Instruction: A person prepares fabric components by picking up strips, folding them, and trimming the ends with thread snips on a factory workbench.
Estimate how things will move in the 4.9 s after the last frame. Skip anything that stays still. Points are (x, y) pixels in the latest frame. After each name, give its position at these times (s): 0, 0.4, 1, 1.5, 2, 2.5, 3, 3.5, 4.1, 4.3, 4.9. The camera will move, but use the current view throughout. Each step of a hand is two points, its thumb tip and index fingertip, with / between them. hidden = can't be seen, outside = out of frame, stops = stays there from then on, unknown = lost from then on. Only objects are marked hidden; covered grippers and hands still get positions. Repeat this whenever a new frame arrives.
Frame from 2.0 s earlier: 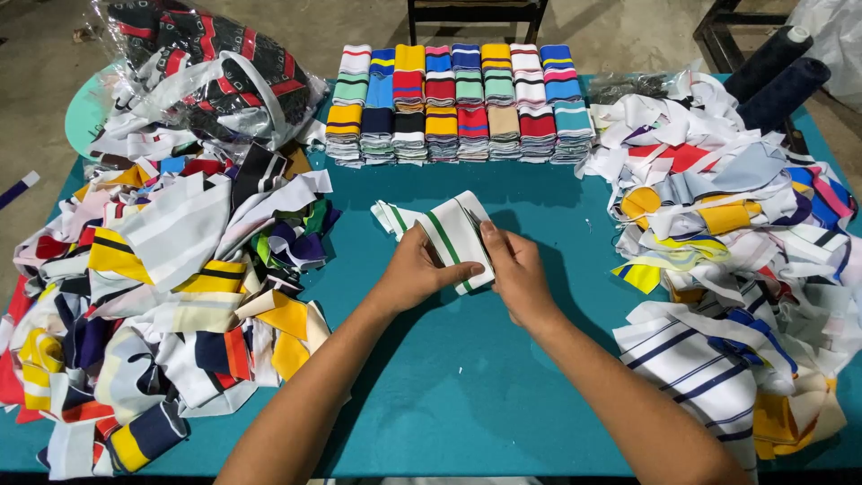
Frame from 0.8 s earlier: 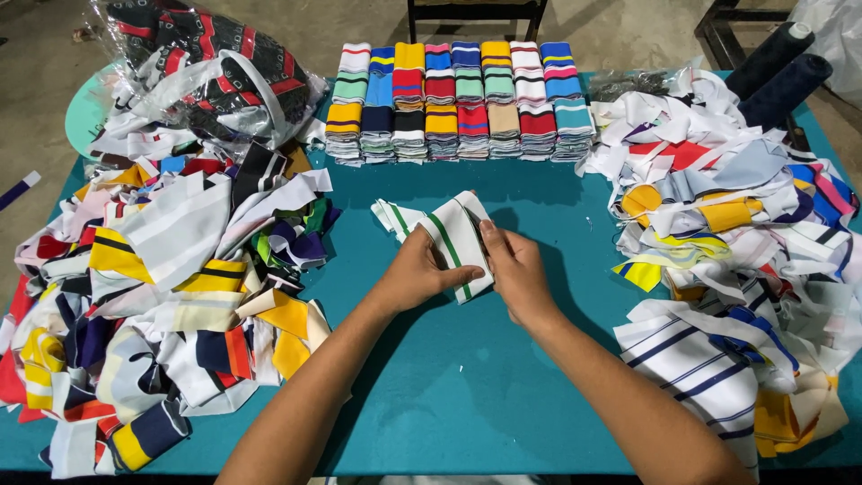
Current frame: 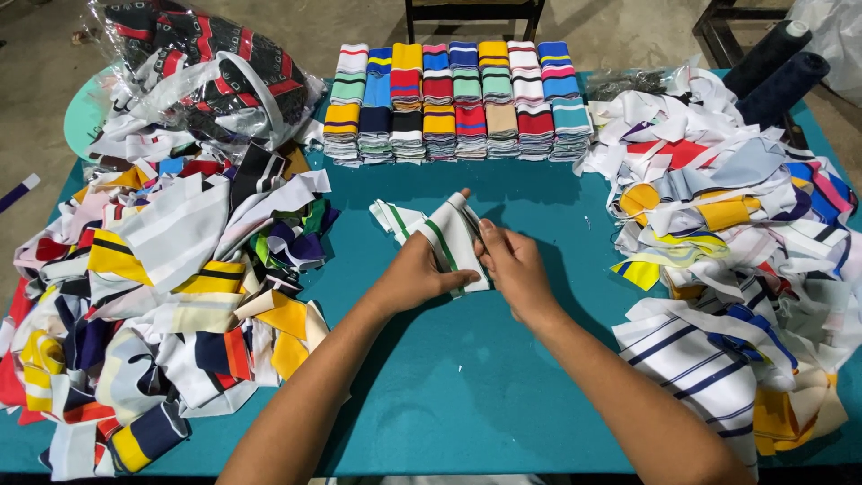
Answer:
white fabric strip with green stripe: (450, 240) (454, 250) (430, 250) (480, 252) (461, 252) (456, 257) (455, 261) (428, 236) (427, 222) (431, 222) (435, 221)
red-handled thread snips: (477, 225) (507, 219) (490, 248) (522, 215) (501, 222) (500, 224) (504, 225) (498, 214) (464, 234) stops
left hand: (479, 283)/(464, 192) (487, 299)/(472, 188) (386, 182)/(417, 173) (425, 210)/(466, 284) (444, 217)/(457, 238) (450, 220)/(458, 235) (461, 227)/(463, 246) (427, 207)/(426, 207) (442, 223)/(430, 214) (449, 228)/(437, 219) (460, 228)/(443, 217)
right hand: (485, 221)/(477, 257) (478, 226)/(481, 217) (471, 280)/(457, 255) (487, 234)/(487, 222) (464, 236)/(480, 240) (469, 235)/(469, 234) (474, 238)/(471, 234) (493, 206)/(478, 209) (472, 212)/(466, 267) (475, 222)/(466, 266) (478, 225)/(468, 264)

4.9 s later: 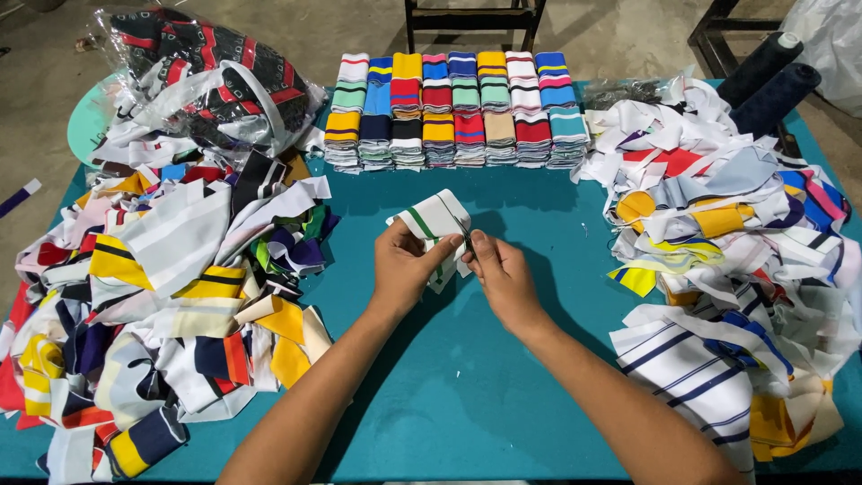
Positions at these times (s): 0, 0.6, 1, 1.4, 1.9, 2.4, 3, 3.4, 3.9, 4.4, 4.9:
white fabric strip with green stripe: (435, 226) (438, 226) (437, 227) (444, 231) (449, 233) (452, 234) (456, 236) stops
red-handled thread snips: (466, 240) (469, 238) (470, 241) (472, 237) (476, 236) (480, 233) stops
left hand: (460, 233)/(443, 223) (463, 238)/(446, 225) (463, 241)/(444, 223) (470, 250)/(453, 229) (474, 255)/(458, 231) (475, 256)/(461, 228) (479, 262)/(469, 235) (477, 265)/(467, 235) (477, 270)/(469, 242) (474, 275)/(470, 243) (475, 266)/(467, 225)

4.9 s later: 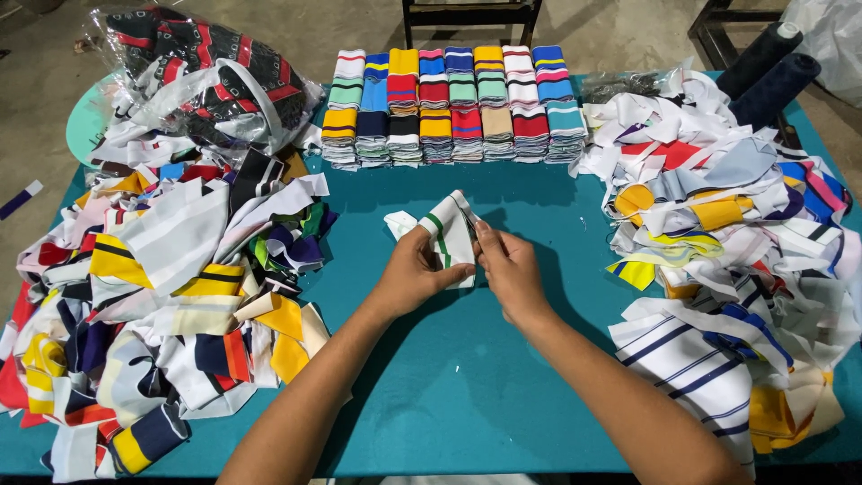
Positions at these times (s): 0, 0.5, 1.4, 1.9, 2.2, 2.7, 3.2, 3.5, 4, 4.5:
white fabric strip with green stripe: (451, 237) (456, 231) (449, 243) (423, 222) (426, 224) (430, 223) (432, 214) (432, 211) (438, 211) (440, 210)
red-handled thread snips: (477, 225) (488, 193) (477, 195) (465, 196) (456, 211) (454, 203) (457, 199) stops
left hand: (472, 262)/(464, 221) (481, 265)/(471, 214) (429, 179)/(474, 195) (414, 183)/(409, 176) (432, 198)/(423, 188) (443, 200)/(432, 190) (446, 205)/(437, 195) (446, 206)/(436, 194) (454, 213)/(444, 200) (456, 213)/(443, 199)
right hand: (482, 223)/(473, 257) (463, 201)/(470, 210) (454, 215)/(469, 221) (476, 189)/(459, 210) (457, 200)/(452, 231) (460, 191)/(460, 238) (458, 188)/(463, 233) (460, 188)/(469, 231) (461, 188)/(468, 232) (468, 187)/(471, 231)

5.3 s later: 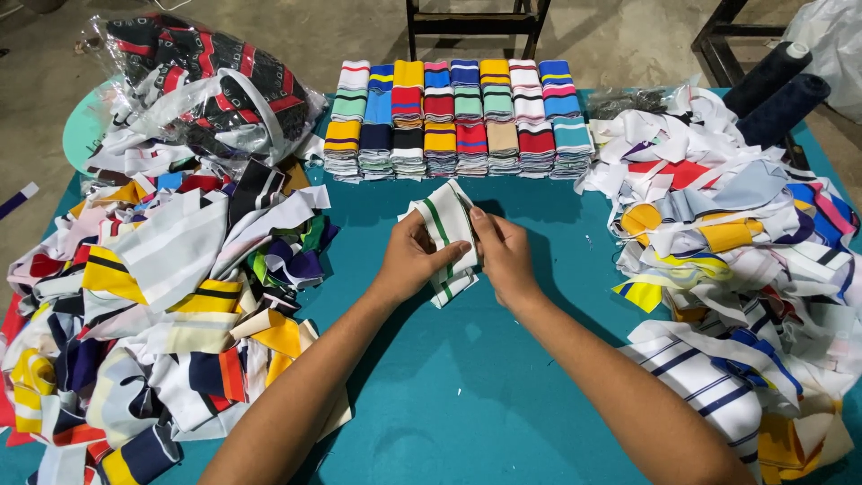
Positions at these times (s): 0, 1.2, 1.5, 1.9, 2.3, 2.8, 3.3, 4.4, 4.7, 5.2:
white fabric strip with green stripe: (448, 236) (452, 238) (451, 239) (451, 239) (450, 238) (452, 238) (452, 239) (442, 239) (439, 260) (462, 232)
red-handled thread snips: (470, 214) (473, 217) (474, 217) (474, 217) (475, 218) (477, 221) (478, 217) (489, 229) (485, 242) (561, 206)
left hand: (467, 244)/(456, 224) (466, 260)/(462, 226) (459, 259)/(456, 220) (456, 261)/(455, 204) (452, 265)/(453, 215) (455, 264)/(459, 211) (455, 266)/(460, 216) (436, 211)/(445, 214) (386, 186)/(402, 166) (349, 171)/(378, 164)
right hand: (473, 210)/(474, 250) (478, 209)/(478, 250) (478, 207)/(476, 250) (479, 208)/(471, 242) (480, 208)/(467, 241) (484, 208)/(471, 242) (487, 208)/(471, 240) (458, 251)/(479, 249) (469, 282)/(472, 274) (554, 236)/(540, 233)

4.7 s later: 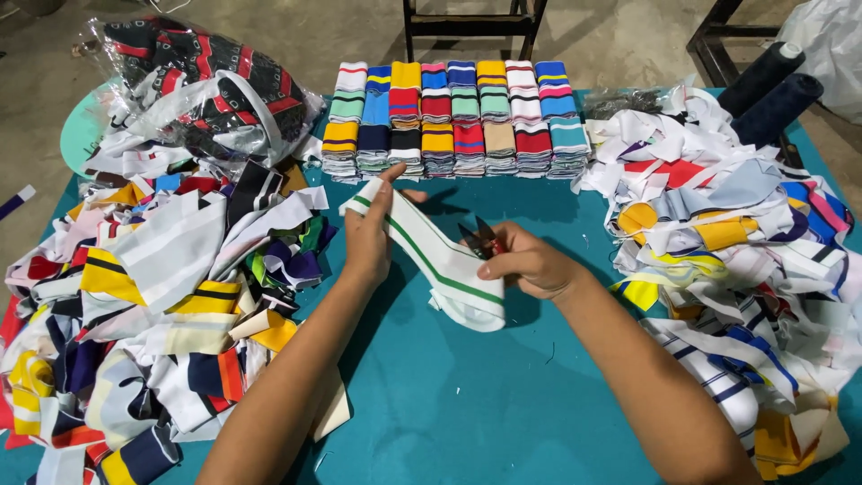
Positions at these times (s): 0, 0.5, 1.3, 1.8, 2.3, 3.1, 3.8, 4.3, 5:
white fabric strip with green stripe: (438, 259) (461, 230) (465, 253) (468, 263) (467, 267) (464, 261) (448, 254) (461, 259) (446, 248)
red-handled thread snips: (483, 240) (558, 204) (483, 214) (485, 215) (488, 215) (482, 216) (501, 201) (491, 209) (466, 218)
left hand: (384, 185)/(400, 165) (347, 171)/(377, 163) (435, 199)/(439, 210) (459, 220)/(459, 226) (456, 212)/(483, 254) (449, 213)/(447, 196) (431, 213)/(432, 176) (458, 234)/(458, 200) (429, 207)/(404, 158)
right hand: (467, 279)/(470, 271) (551, 234)/(538, 231) (457, 230)/(484, 240) (459, 226)/(474, 239) (464, 222)/(478, 240) (457, 222)/(466, 232) (472, 206)/(475, 195) (466, 225)/(467, 219) (477, 205)/(461, 235)

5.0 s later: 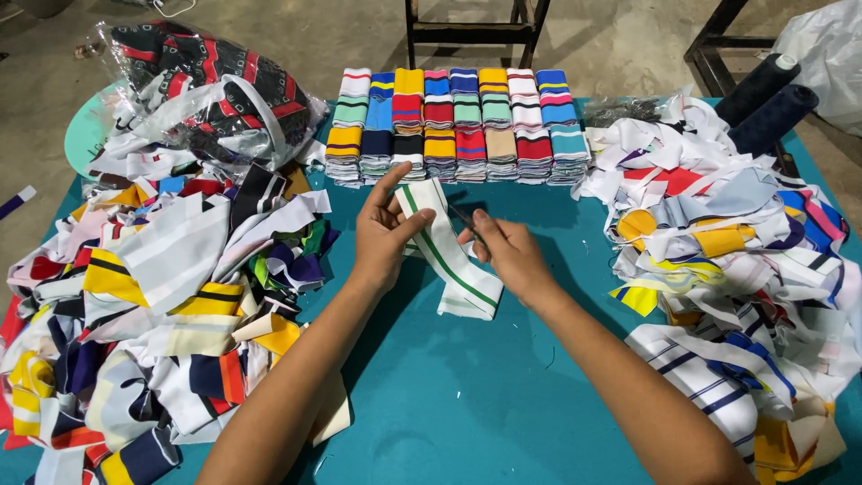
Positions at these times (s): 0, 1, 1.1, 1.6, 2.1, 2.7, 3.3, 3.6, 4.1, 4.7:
left hand: (430, 213)/(406, 165) (434, 216)/(402, 170) (424, 211)/(390, 167) (430, 216)/(388, 164) (434, 223)/(387, 161) (443, 224)/(394, 172) stops
right hand: (478, 212)/(462, 241) (481, 213)/(463, 245) (492, 207)/(470, 242) (482, 210)/(466, 247) (471, 220)/(460, 261) (470, 223)/(461, 256) (471, 221)/(461, 256) (468, 222)/(460, 255) (479, 220)/(465, 256) (471, 221)/(458, 260)

